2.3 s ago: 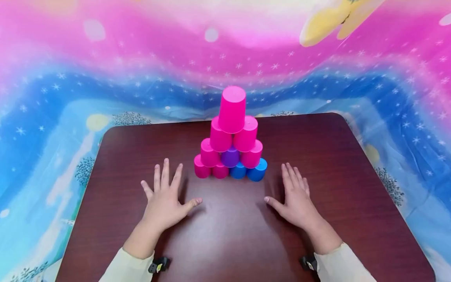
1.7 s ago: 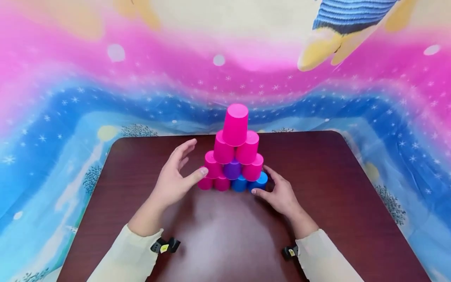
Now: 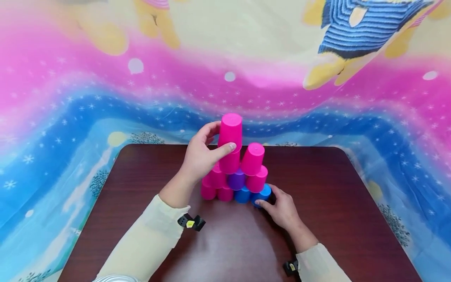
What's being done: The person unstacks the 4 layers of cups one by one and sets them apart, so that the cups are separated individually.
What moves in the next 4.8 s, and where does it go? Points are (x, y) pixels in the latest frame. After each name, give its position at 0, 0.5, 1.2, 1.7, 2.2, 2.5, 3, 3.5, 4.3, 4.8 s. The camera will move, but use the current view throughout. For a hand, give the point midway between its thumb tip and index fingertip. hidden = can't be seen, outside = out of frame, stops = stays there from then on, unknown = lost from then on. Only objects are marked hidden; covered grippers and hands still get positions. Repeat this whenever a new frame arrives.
pink plastic cup: (231, 132) (216, 132) (199, 137) (186, 146) (177, 153) (173, 157) (168, 161) (166, 165) (166, 171) (165, 173)
left hand: (231, 134) (217, 132) (199, 138) (186, 146) (177, 154) (173, 158) (168, 163) (167, 167) (167, 173) (166, 174)

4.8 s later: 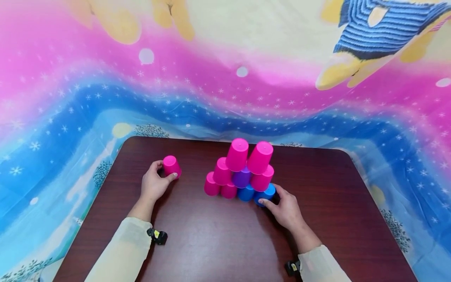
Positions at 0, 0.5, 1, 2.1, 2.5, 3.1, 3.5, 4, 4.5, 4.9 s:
left hand: (170, 169) (169, 165) (172, 159) (198, 154) (211, 155) (225, 157) (230, 157) (236, 157) stops

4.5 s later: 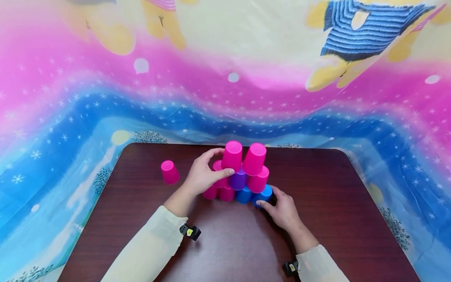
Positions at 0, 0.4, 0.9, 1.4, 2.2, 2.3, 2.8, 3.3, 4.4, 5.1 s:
pink plastic cup: (232, 157) (232, 157) (228, 155) (220, 154) (207, 152) (204, 152) (193, 151) (180, 152) (156, 156) (146, 160)
left hand: (231, 160) (231, 160) (226, 158) (218, 157) (205, 156) (203, 156) (192, 155) (179, 155) (156, 158) (146, 164)

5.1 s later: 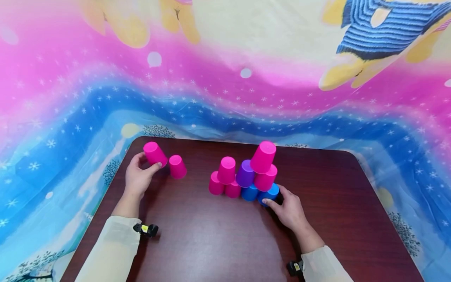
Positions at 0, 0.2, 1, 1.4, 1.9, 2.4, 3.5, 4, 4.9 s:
pink plastic cup: (155, 154) (155, 157) (157, 162) (159, 164) (160, 164) (164, 167) stops
left hand: (154, 158) (154, 160) (157, 166) (159, 169) (159, 169) (158, 165) (179, 147) (202, 150) (235, 153)

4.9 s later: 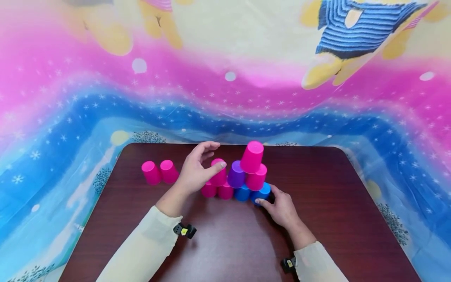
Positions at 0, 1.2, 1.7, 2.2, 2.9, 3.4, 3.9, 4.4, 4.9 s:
pink plastic cup: (252, 157) (252, 157) (252, 157) (252, 157) (245, 155) (209, 150) (182, 156) (172, 161) (156, 163)
left hand: (223, 155) (245, 156) (253, 155) (257, 154) (249, 153) (211, 147) (182, 153) (171, 158) (155, 159)

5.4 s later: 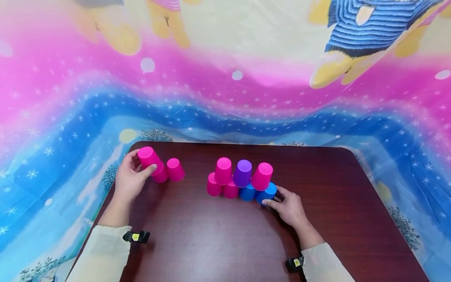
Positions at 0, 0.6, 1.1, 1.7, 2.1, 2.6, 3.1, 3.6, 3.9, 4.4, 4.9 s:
pink plastic cup: (150, 160) (137, 160) (136, 161) (139, 167) (140, 170) stops
left hand: (150, 157) (136, 156) (135, 157) (139, 165) (140, 168) (139, 166) (135, 160) (145, 155) (156, 156) (185, 162) (209, 165)

